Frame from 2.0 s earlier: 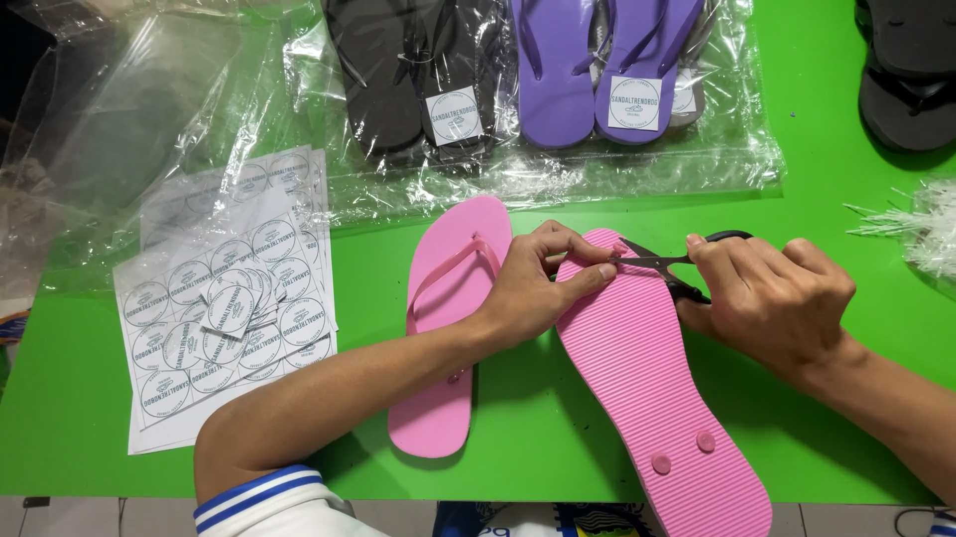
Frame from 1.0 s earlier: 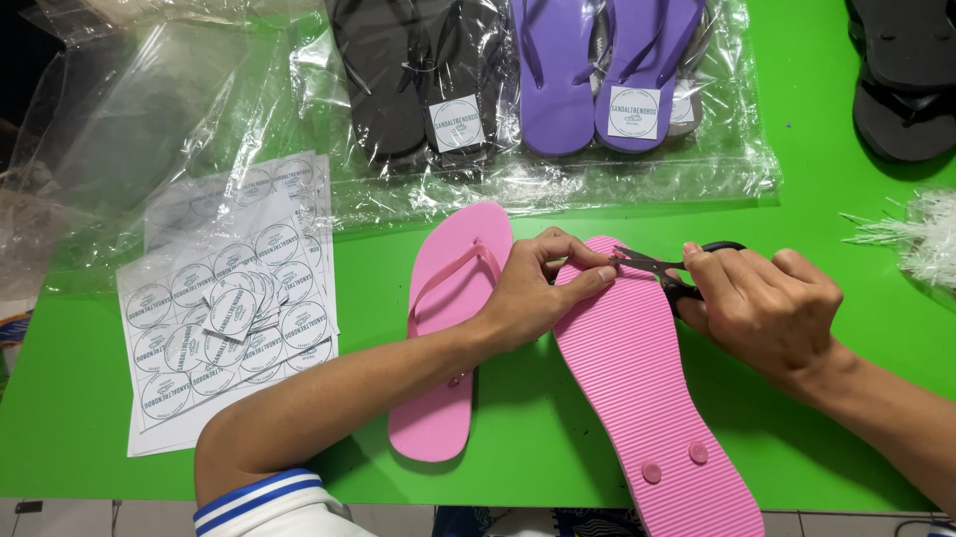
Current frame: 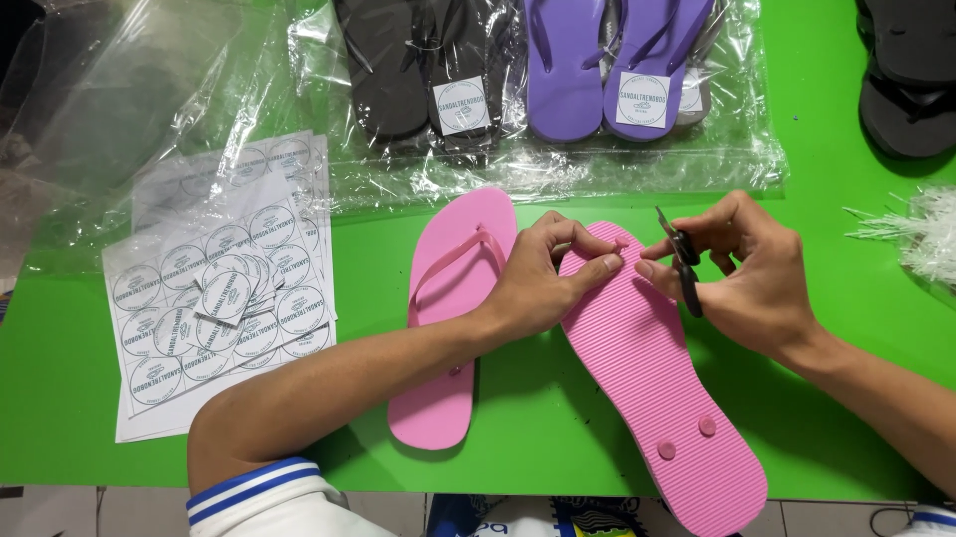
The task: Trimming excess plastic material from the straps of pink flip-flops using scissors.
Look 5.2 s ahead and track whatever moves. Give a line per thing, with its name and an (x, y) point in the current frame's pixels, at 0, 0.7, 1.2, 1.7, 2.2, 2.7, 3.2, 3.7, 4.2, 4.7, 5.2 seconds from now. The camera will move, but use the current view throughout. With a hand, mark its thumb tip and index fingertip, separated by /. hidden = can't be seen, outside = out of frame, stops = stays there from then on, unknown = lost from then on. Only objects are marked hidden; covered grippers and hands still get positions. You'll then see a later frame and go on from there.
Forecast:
pink flip-flop: (657, 376) (655, 373) (651, 373) (624, 373) (605, 375) (583, 375) (576, 362) (599, 282) (584, 270) (529, 255) (577, 178)
black-handled scissors: (680, 254) (669, 243) (677, 242) (697, 234) (699, 237) (690, 242) (722, 216) (774, 217) (755, 247) (727, 250) (730, 257)
left hand: (619, 263)/(613, 256) (623, 269)/(617, 262) (623, 267)/(618, 258) (621, 263)/(624, 247) (620, 262)/(625, 250) (623, 268)/(631, 256) (644, 296)/(653, 234) (611, 328)/(649, 237) (665, 309)/(669, 254) (657, 288)/(663, 293) (655, 288)/(673, 263)
right hand: (643, 275)/(676, 236) (631, 268)/(665, 231) (639, 266)/(677, 229) (652, 256)/(692, 224) (658, 255)/(695, 221) (649, 258)/(681, 217) (685, 251)/(693, 220) (720, 240)/(743, 210) (701, 283)/(712, 240) (683, 291)/(686, 249) (677, 296)/(688, 235)

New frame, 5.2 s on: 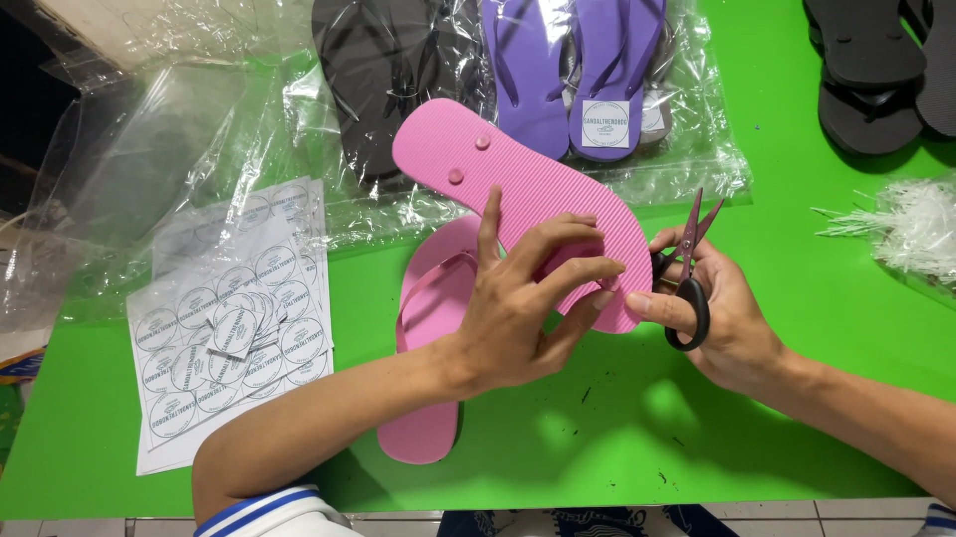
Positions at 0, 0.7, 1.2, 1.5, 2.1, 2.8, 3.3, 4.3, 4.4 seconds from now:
pink flip-flop: (533, 201) (553, 191) (538, 202) stops
black-handled scissors: (684, 263) (676, 263) (645, 275) (632, 274) (628, 269) (633, 265) stops
left hand: (608, 296)/(619, 271) (586, 267)/(566, 202) (576, 264)/(572, 273) (578, 261)/(574, 276) (579, 261)/(574, 277) (579, 281)/(581, 255) stops
right hand: (637, 303)/(647, 245) (616, 284)/(642, 241) (615, 316)/(653, 240) (644, 274)/(655, 248) (643, 265)/(650, 246) (645, 264)/(654, 244) (640, 264)/(657, 238) (653, 272)/(656, 238) (655, 272)/(656, 237)

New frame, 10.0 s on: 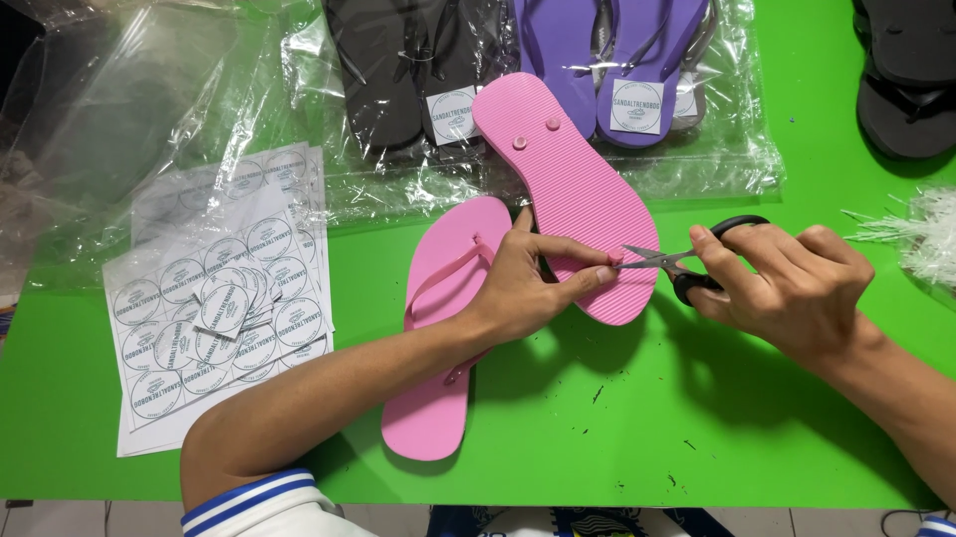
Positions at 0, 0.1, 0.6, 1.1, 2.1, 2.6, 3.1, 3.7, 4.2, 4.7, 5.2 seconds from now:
right hand: (684, 261)/(694, 232) (688, 258)/(695, 233) (689, 259)/(699, 232) (680, 264)/(698, 232) (661, 270)/(691, 240) (666, 260)/(690, 247) (666, 288)/(699, 239) (680, 256)/(692, 246) (671, 267)/(694, 243) (673, 276)/(699, 242) (679, 265)/(692, 246)

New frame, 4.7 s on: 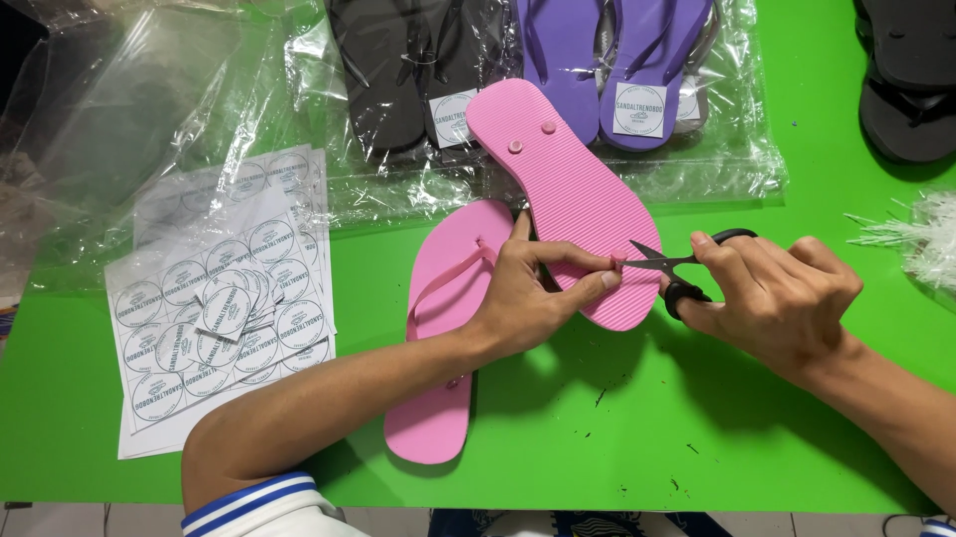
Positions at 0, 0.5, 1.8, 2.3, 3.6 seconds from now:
right hand: (675, 280)/(701, 245) (681, 268)/(694, 249) (687, 252)/(700, 249) (691, 256)/(698, 247) (674, 270)/(702, 250)

